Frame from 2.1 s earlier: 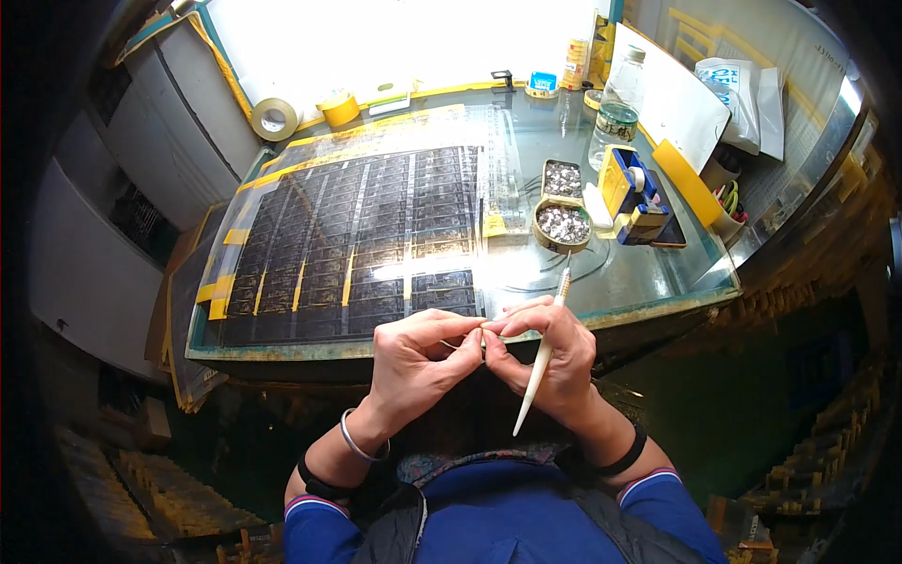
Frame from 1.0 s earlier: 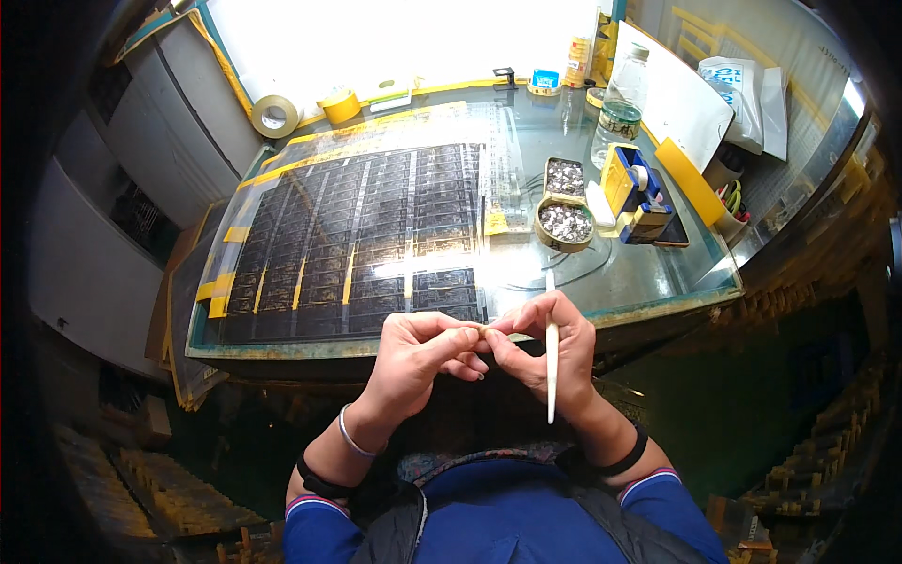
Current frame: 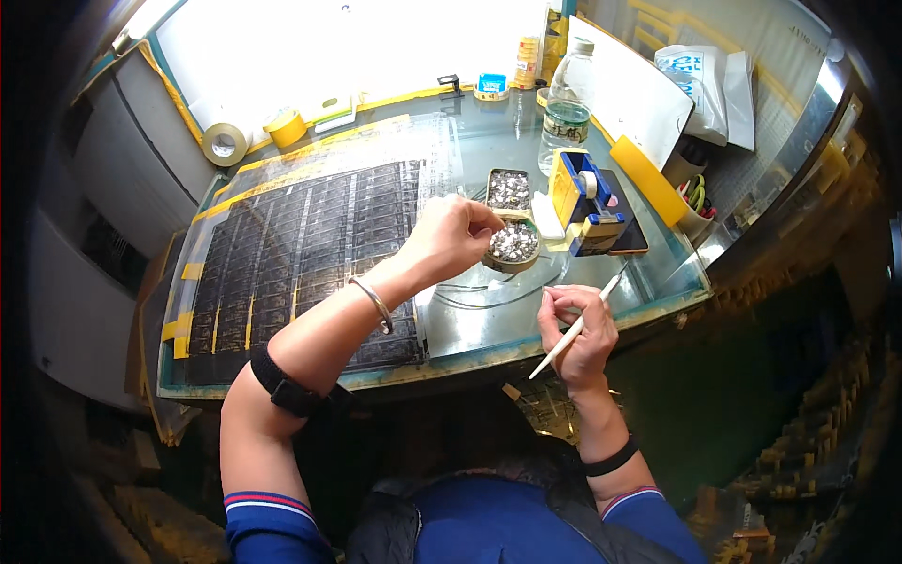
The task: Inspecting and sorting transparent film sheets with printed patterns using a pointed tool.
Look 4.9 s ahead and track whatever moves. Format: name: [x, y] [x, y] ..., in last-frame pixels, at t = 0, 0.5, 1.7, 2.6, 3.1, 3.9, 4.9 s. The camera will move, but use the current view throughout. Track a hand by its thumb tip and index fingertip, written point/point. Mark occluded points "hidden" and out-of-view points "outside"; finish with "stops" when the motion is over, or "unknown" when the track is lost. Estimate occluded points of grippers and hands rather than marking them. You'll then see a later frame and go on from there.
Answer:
white craft knife: [575, 329] [574, 330] [696, 362] [484, 310] [483, 322] [520, 393] [509, 389]
black patterned film sheets: [310, 257] [310, 257] [310, 257] [322, 333] [346, 243] [344, 248] [341, 240]
left hand: [491, 232]/[497, 226] [436, 367]/[444, 296] [417, 385]/[414, 344] [315, 499]/[328, 490] [228, 385]/[241, 369] [429, 400]/[426, 368] [423, 391]/[431, 367]
right hand: [543, 297]/[560, 299] [544, 297]/[558, 298] [692, 327]/[695, 323] [442, 299]/[441, 275] [442, 322]/[448, 275] [483, 379]/[470, 365] [474, 377]/[464, 369]

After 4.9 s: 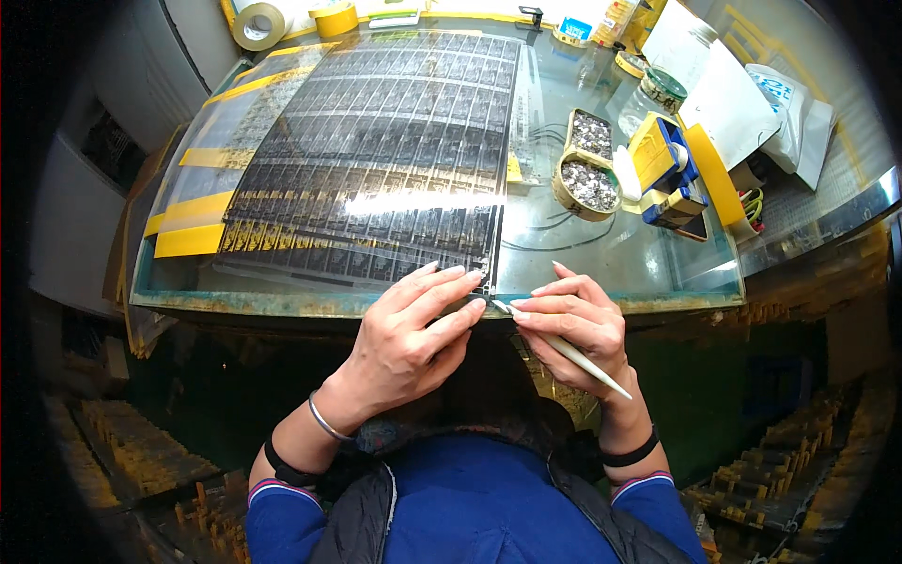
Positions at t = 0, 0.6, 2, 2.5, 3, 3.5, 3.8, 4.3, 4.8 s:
white craft knife: [564, 348] [591, 332] [553, 308] [546, 314] [539, 324] [547, 315] [548, 315] [541, 319] [535, 312]
left hand: [459, 332]/[481, 306] [474, 318]/[473, 304] [490, 292]/[487, 279] [486, 304]/[484, 279] [491, 294]/[480, 290] [490, 302]/[493, 285] [500, 303]/[503, 294] [503, 289]/[493, 286] [478, 305]/[469, 280]
right hand: [523, 326]/[520, 316] [525, 298]/[523, 288] [503, 301]/[516, 277] [521, 284]/[505, 262] [521, 290]/[504, 267] [527, 285]/[518, 269] [528, 286]/[521, 268] [528, 289]/[516, 268] [516, 287]/[509, 272]

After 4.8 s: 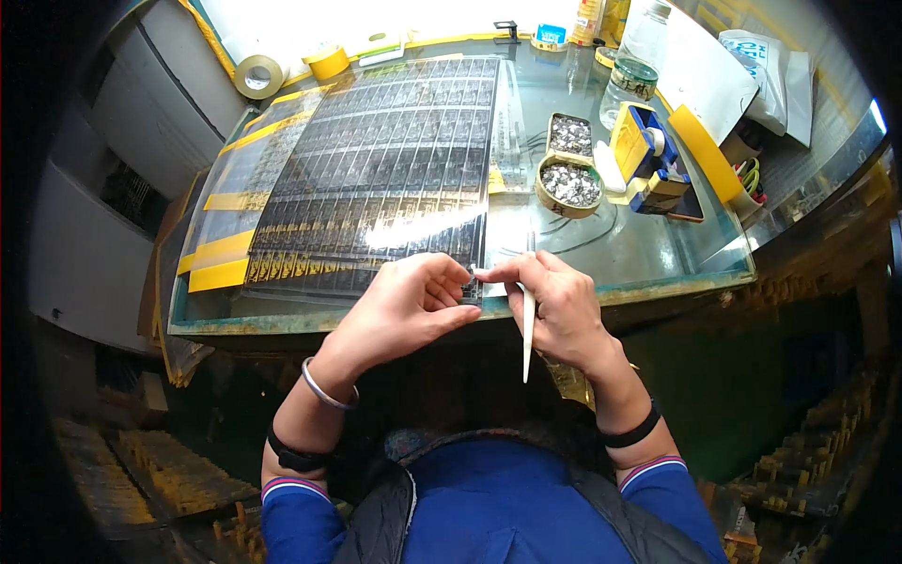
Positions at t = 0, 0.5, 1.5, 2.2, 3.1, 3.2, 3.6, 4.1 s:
white craft knife: [528, 310] [525, 311] [563, 318] [561, 332] [553, 340] [554, 339] [559, 331] [646, 286]
left hand: [474, 309]/[466, 287] [468, 288]/[455, 289] [463, 305]/[468, 290] [479, 312]/[484, 291] [475, 306]/[486, 298] [474, 306]/[485, 298] [469, 300]/[484, 302] [503, 220]/[507, 230]
right hand: [509, 288]/[499, 275] [510, 290]/[497, 275] [489, 300]/[513, 282] [496, 306]/[525, 298] [489, 310]/[524, 313] [489, 309]/[524, 315] [491, 309]/[527, 307] [616, 244]/[636, 250]

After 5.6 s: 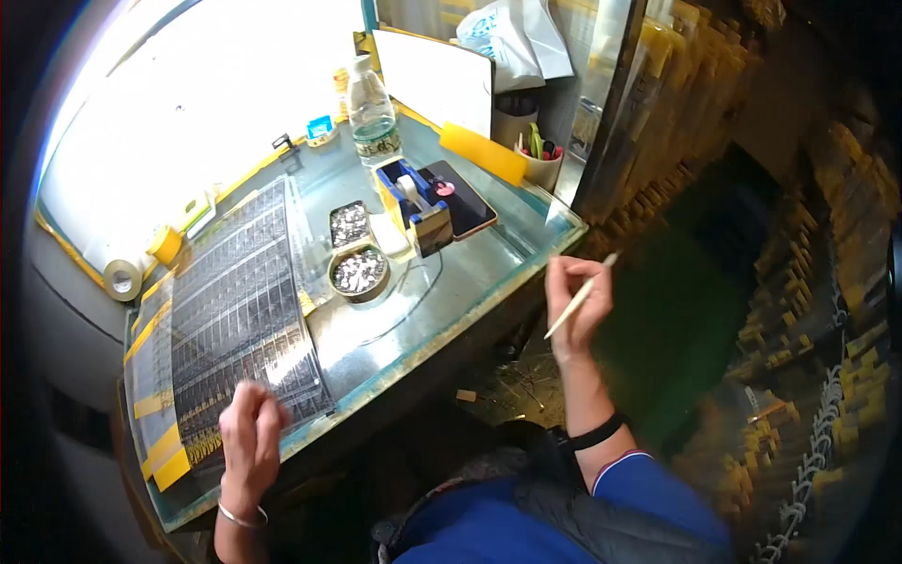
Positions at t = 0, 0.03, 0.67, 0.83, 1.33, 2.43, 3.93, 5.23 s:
white craft knife: [579, 298] [592, 297] [605, 319] [490, 380] [407, 413] [399, 421] [374, 397] [390, 398]
left hand: [268, 394]/[270, 405] [258, 405]/[263, 420] [334, 413]/[308, 384] [334, 426]/[315, 405] [345, 435]/[324, 409] [344, 434]/[332, 414] [301, 379]/[306, 382] [326, 415]/[317, 398]
right hand: [538, 269]/[552, 274] [561, 266]/[574, 271] [596, 266]/[589, 238] [462, 359]/[433, 326] [377, 413]/[360, 410] [382, 417]/[367, 415] [332, 404]/[323, 373] [340, 404]/[346, 383]

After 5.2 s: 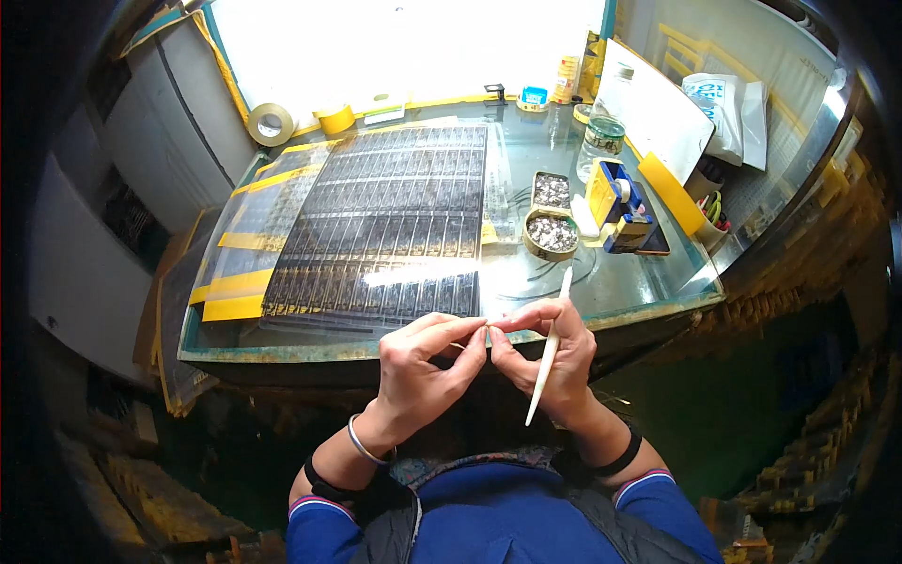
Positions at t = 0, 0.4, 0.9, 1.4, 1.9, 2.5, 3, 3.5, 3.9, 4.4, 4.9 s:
white craft knife: [548, 348] [549, 352] [547, 353] [551, 348] [582, 330] [608, 313] [606, 314] [717, 363] [716, 361] [499, 293] [502, 295]
left hand: [480, 336]/[484, 317] [482, 335]/[488, 322] [481, 334]/[487, 326] [479, 338]/[487, 335] [465, 326]/[478, 331] [542, 206]/[527, 219] [522, 238]/[513, 231] [290, 291]/[294, 287] [263, 290]/[248, 282] [291, 299]/[263, 296] [272, 307]/[278, 296]
right hand: [494, 333]/[518, 316] [489, 337]/[516, 323] [487, 339]/[515, 328] [491, 343]/[522, 329] [531, 314]/[556, 301] [582, 287]/[601, 290] [587, 292]/[604, 292] [711, 332]/[720, 339] [710, 328]/[714, 322] [470, 306]/[474, 281] [474, 305]/[476, 277]

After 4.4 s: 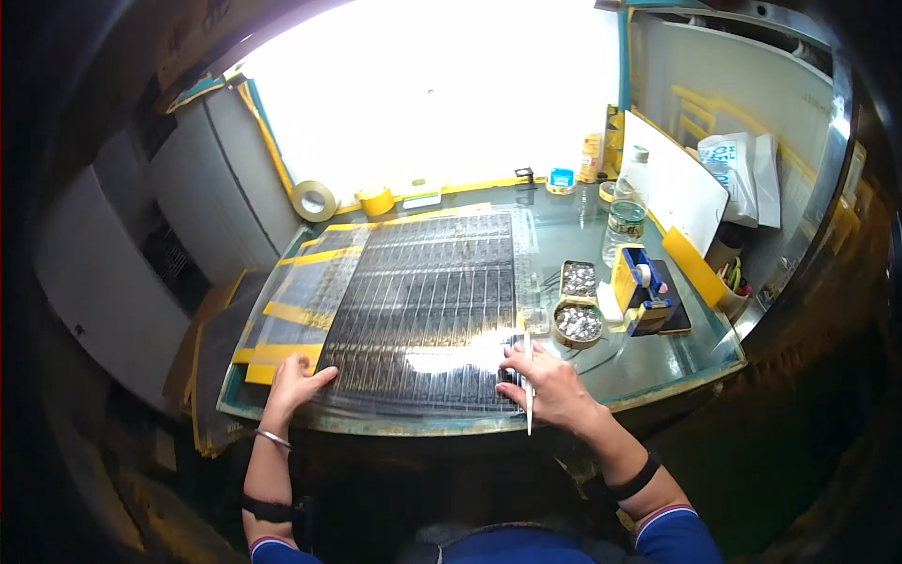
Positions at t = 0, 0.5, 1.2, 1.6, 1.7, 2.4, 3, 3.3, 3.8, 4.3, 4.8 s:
white craft knife: [528, 378] [531, 379] [581, 377] [580, 381] [580, 381] [577, 378] [574, 375] [580, 373] [583, 377] [604, 384] [613, 392]
black patterned film sheets: [427, 310] [420, 319] [388, 249] [429, 254] stops
clear printed film sheet: hidden hidden [503, 288] [503, 288] [503, 288] [474, 250] [163, 268] [259, 249] [438, 318] [460, 300] [460, 300]
joined tins of metal pins: [578, 312] [578, 312] [578, 312] [578, 312] [578, 312] [578, 312] [578, 312] [578, 312] [578, 312] [574, 313] [570, 356]
left hand: [334, 371]/[307, 364] [317, 377]/[322, 368] [357, 284]/[352, 288] [438, 337]/[449, 292] [432, 345]/[454, 304] [369, 276]/[370, 273] [79, 290]/[77, 287] [190, 310]/[191, 294] [380, 403]/[385, 381] [555, 299]/[597, 293] [543, 355]/[568, 334]
right hand: [501, 390]/[506, 367] [505, 389]/[507, 364] [552, 356]/[554, 348] [552, 358]/[553, 349] [551, 358]/[552, 350] [553, 354]/[553, 348] [551, 354]/[553, 348] [552, 353]/[555, 348] [560, 355]/[562, 348] [576, 360]/[583, 353] [582, 369]/[593, 366]

